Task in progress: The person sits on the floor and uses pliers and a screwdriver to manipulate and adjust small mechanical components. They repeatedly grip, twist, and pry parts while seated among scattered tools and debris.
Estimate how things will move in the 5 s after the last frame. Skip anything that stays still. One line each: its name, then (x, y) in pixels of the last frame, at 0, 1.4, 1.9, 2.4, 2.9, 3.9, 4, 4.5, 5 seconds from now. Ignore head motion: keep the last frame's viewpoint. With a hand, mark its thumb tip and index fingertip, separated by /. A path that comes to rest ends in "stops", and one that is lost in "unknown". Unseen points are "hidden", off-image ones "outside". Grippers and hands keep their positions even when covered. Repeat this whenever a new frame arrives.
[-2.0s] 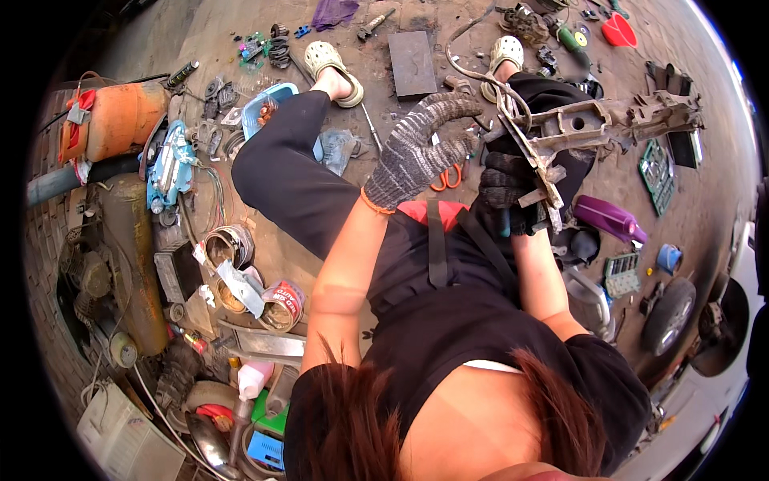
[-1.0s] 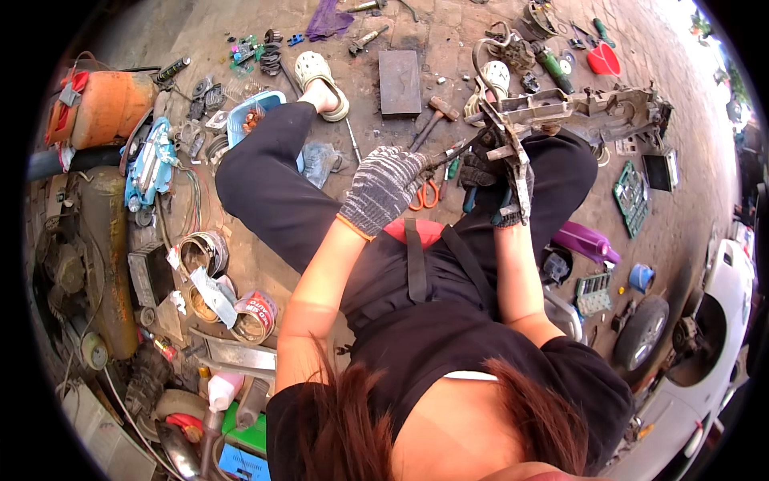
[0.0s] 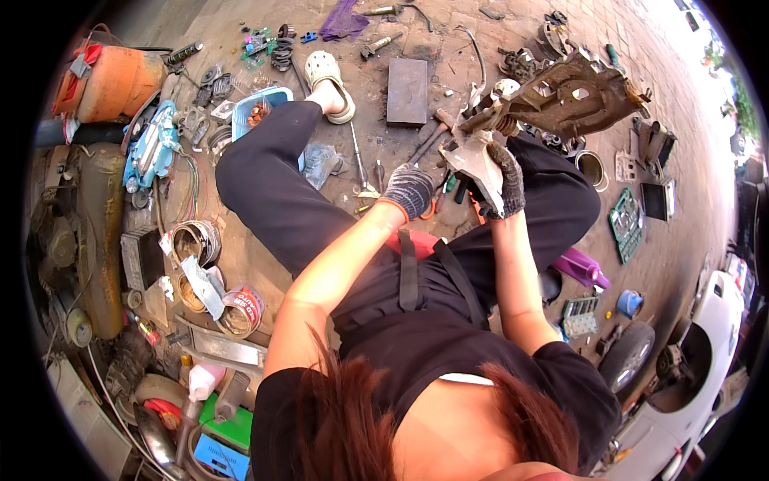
cast metal bracket assembly: (547, 106) (396, 115) (401, 111) (355, 95) (394, 80) (408, 89) (406, 87) (456, 112) (426, 123)
left hand: (423, 193)/(423, 188) (400, 137)/(386, 122) (392, 137)/(397, 121) (355, 103)/(357, 100) (388, 97)/(381, 80) (403, 129)/(399, 101) (404, 133)/(399, 103) (429, 159)/(419, 116) (427, 141)/(424, 116)
right hand: (488, 149)/(476, 136) (408, 171)/(408, 160) (417, 166)/(425, 157) (458, 185)/(455, 178) (410, 157)/(417, 151) (452, 135)/(447, 111) (445, 143)/(442, 117) (438, 150)/(442, 136) (433, 158)/(449, 140)

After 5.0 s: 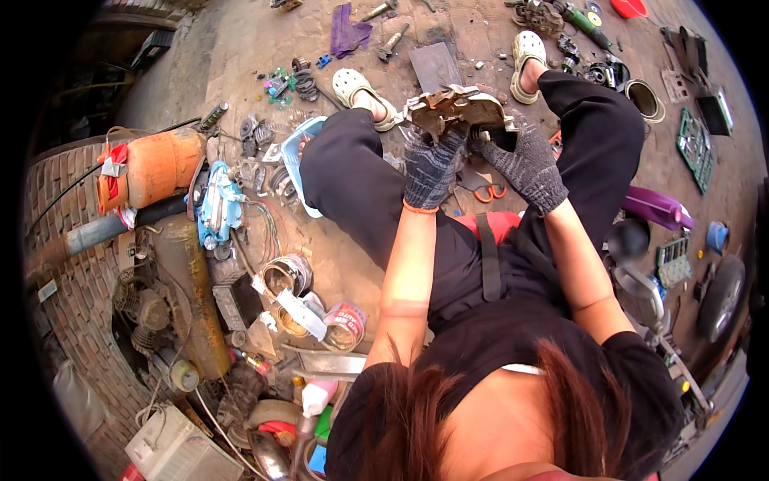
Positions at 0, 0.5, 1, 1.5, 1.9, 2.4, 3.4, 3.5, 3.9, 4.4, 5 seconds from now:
cast metal bracket assembly: (459, 111) (480, 112) (497, 126) (506, 115) (504, 122) (509, 90) (477, 81) (476, 79) (467, 75) (448, 70) (390, 58)
left hand: (465, 129)/(454, 105) (468, 122)/(463, 108) (482, 128)/(473, 116) (490, 124)/(479, 107) (486, 126)/(494, 102) (466, 111)/(456, 84) (479, 86)/(468, 74) (481, 84)/(467, 71) (465, 84)/(456, 70) (460, 94)/(445, 73) (394, 60)/(399, 55)
right hand: (479, 143)/(489, 119) (501, 128)/(507, 87) (521, 137)/(519, 107) (546, 124)/(539, 83) (592, 141)/(569, 132) (560, 141)/(546, 125) (534, 154)/(529, 153) (530, 153)/(528, 151) (515, 156)/(516, 155) (500, 128)/(493, 119) (479, 152)/(470, 157)

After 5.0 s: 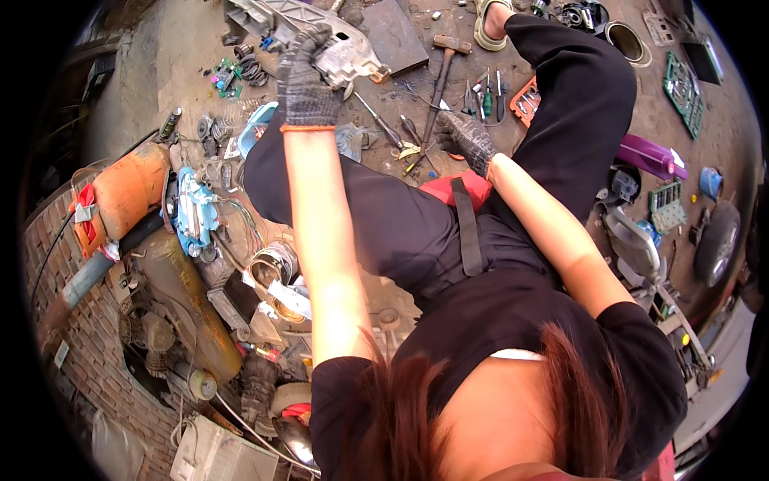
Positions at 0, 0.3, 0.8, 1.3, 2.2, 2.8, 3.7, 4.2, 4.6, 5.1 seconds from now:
cast metal bracket assembly: (315, 36) (268, 37) (263, 53) (258, 69) (251, 20) outside outside outside (302, 2) outside
long screwdriver: (382, 124) (382, 124) (382, 124) (396, 109) (455, 54) (461, 59) (461, 55) (448, 55) (442, 54) (443, 44)
left hand: (320, 37)/(326, 30) (248, 8)/(250, 9) (222, 59)/(227, 55) (213, 93)/(219, 84) (224, 27)/(237, 7) outside outside outside outside outside
right hand: (441, 112)/(433, 119) (447, 117)/(454, 116) (435, 133)/(444, 126) (393, 151)/(399, 139) (518, 79)/(506, 60) (521, 90)/(509, 66) (527, 66)/(495, 57) (510, 70)/(479, 50) (496, 87)/(465, 39) (499, 60)/(475, 49)

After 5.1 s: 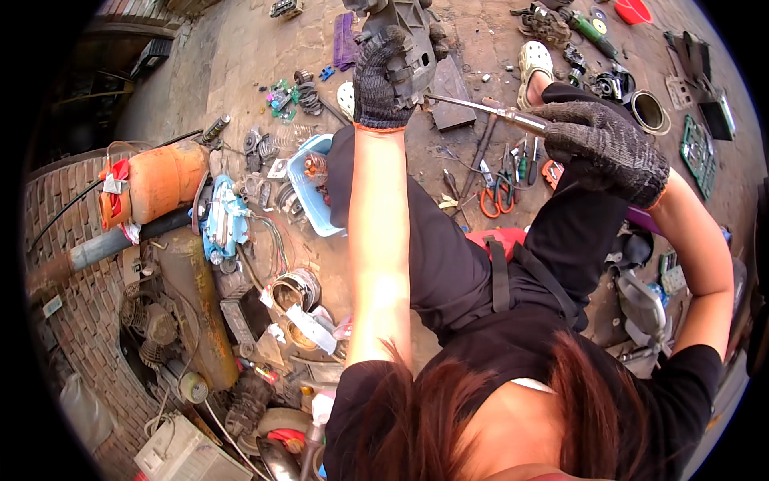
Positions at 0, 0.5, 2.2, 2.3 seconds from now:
cast metal bracket assembly: (406, 42) (408, 44) (382, 45) (380, 46)
long screwdriver: (514, 117) (511, 114) (502, 93) (501, 94)
left hand: (401, 37)/outside (395, 44)/(405, 36) (364, 36)/(374, 10) (361, 37)/(369, 17)
right hand: (558, 138)/(539, 125) (544, 135)/(526, 109) (548, 114)/(523, 80) (548, 113)/(521, 78)

